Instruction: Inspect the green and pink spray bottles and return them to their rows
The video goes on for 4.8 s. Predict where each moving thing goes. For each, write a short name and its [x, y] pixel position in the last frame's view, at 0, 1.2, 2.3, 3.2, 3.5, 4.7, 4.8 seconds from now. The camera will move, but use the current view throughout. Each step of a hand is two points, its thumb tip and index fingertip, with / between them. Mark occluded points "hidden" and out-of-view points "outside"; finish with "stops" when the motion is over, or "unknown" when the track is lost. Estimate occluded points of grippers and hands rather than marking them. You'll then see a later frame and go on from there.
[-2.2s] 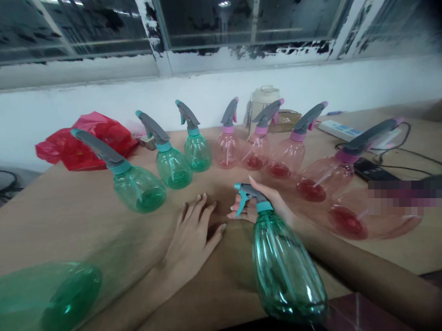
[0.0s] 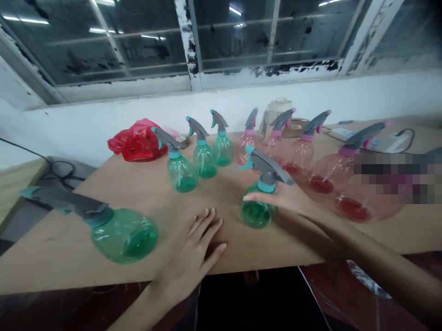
green spray bottle: [180, 167] [180, 167] [180, 167] [217, 190] [239, 205] [278, 224] [279, 224]
left hand: [223, 249]/[222, 220] [199, 303]/[203, 263] [199, 289]/[205, 252] [217, 246]/[202, 208] [248, 232]/[228, 189] [230, 195]/[231, 186] [229, 195]/[231, 186]

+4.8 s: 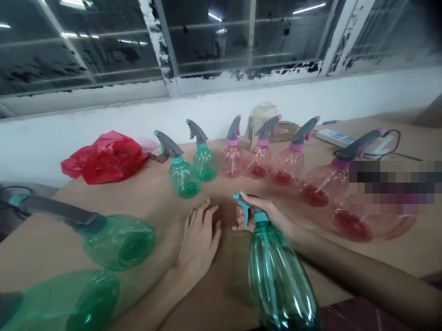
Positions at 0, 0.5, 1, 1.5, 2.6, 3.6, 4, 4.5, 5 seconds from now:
green spray bottle: [277, 265] [277, 265] [276, 265] [275, 263] [276, 261] [277, 260] [279, 264] [271, 242] [272, 215]
left hand: [216, 223]/[217, 210] [218, 225]/[216, 208] [219, 224]/[218, 210] [219, 227]/[219, 212] [221, 226]/[220, 212] [222, 226]/[221, 212] [223, 226]/[220, 211] [226, 230]/[222, 213] [229, 235]/[225, 217]
right hand: [242, 194]/[238, 206] [240, 193]/[230, 212] [244, 193]/[237, 208] [248, 189]/[232, 203] [248, 187]/[234, 205] [249, 185]/[235, 206] [249, 190]/[243, 206] [270, 177]/[251, 185] [261, 203]/[264, 197]

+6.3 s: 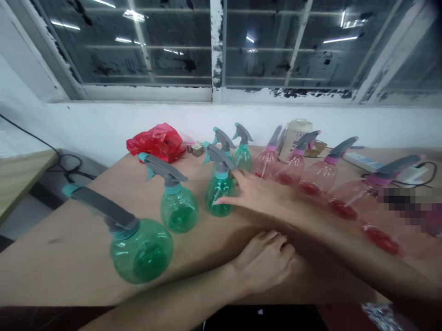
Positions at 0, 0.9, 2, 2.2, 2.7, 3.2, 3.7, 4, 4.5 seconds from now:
green spray bottle: [221, 187] [205, 179] stops
green spray bottle: [225, 149] [225, 149] [225, 149] [225, 149] [225, 149] [225, 149] [234, 169] [268, 182] [297, 207]
left hand: [295, 262]/[290, 256] [289, 254]/[287, 249] [267, 223]/[265, 211] [267, 223]/[264, 211] [269, 224]/[264, 211] [269, 224]/[263, 211] [267, 224]/[264, 211] [273, 223]/[278, 225] [284, 229]/[271, 200]
right hand: [217, 203]/[228, 177] [208, 192]/[216, 172] [261, 197]/[255, 193] [261, 197]/[255, 193] [260, 196]/[254, 193] [228, 163]/[234, 152] [224, 161]/[232, 157] [257, 179]/[260, 171] [296, 205]/[288, 186]

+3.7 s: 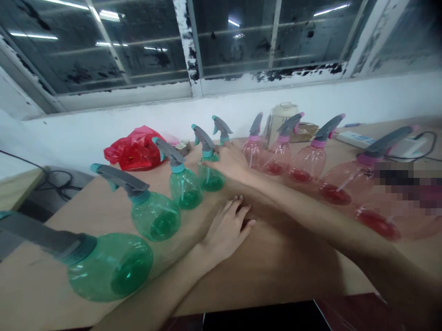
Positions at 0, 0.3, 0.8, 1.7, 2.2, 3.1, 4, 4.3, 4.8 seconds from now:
green spray bottle: [211, 168] [240, 180] [264, 205] [287, 210] [298, 218] [301, 223] [312, 231] stops
left hand: [253, 222]/[250, 208] [255, 222]/[261, 223] [266, 228]/[253, 197] [261, 220]/[265, 215] [249, 218]/[243, 202] [251, 220]/[244, 202] [267, 234]/[260, 212] [266, 235]/[259, 211] [260, 228]/[255, 207]
right hand: [200, 161]/[212, 155] [234, 177]/[239, 167] [273, 202]/[266, 181] [278, 184]/[267, 176] [276, 176]/[262, 180] [274, 178]/[263, 182] [274, 178]/[268, 188] [279, 171]/[265, 183] [278, 177]/[277, 184]

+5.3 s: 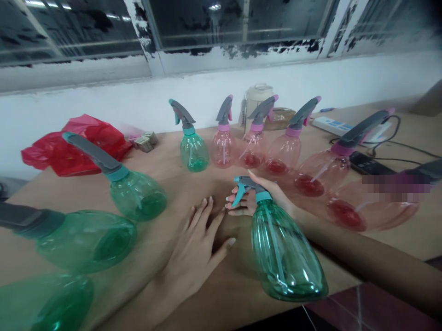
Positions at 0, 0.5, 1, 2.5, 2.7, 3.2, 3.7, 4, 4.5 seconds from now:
green spray bottle: [282, 240] [285, 243] [285, 243] [229, 183] [189, 166] [168, 169] [167, 168] stops
right hand: [248, 173]/[237, 188] [247, 177]/[239, 192] [243, 178]/[234, 198] [206, 131]/[195, 122] [151, 131]/[154, 121] [128, 143]/[136, 136] [142, 154]/[151, 128] [180, 146]/[186, 141] [165, 116]/[186, 117]

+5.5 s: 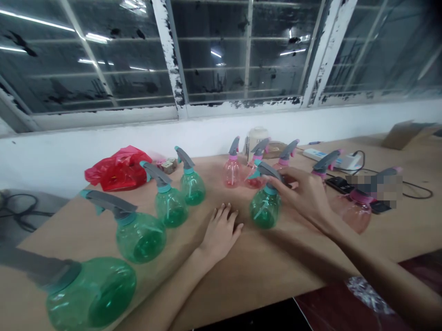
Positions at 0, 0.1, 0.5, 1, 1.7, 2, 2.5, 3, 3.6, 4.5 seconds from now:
green spray bottle: [266, 201] [267, 201] [268, 204] [258, 209] [256, 220] [265, 220] [275, 243] [272, 241] [275, 241] [273, 237]
left hand: [241, 225]/[238, 213] [241, 225]/[238, 213] [241, 224]/[238, 214] [254, 226]/[250, 209] [261, 243]/[253, 209] [246, 217]/[247, 205] [220, 196]/[227, 205] [225, 199]/[230, 206] [227, 200]/[230, 206] [230, 203]/[231, 207]
right hand: [268, 179]/[273, 181] [271, 183]/[272, 181] [258, 185]/[255, 175] [258, 176]/[251, 171] [247, 192]/[239, 184] [257, 172]/[245, 178] [259, 177]/[240, 192] [257, 178]/[237, 184] [258, 182]/[251, 193] [255, 180]/[246, 187]

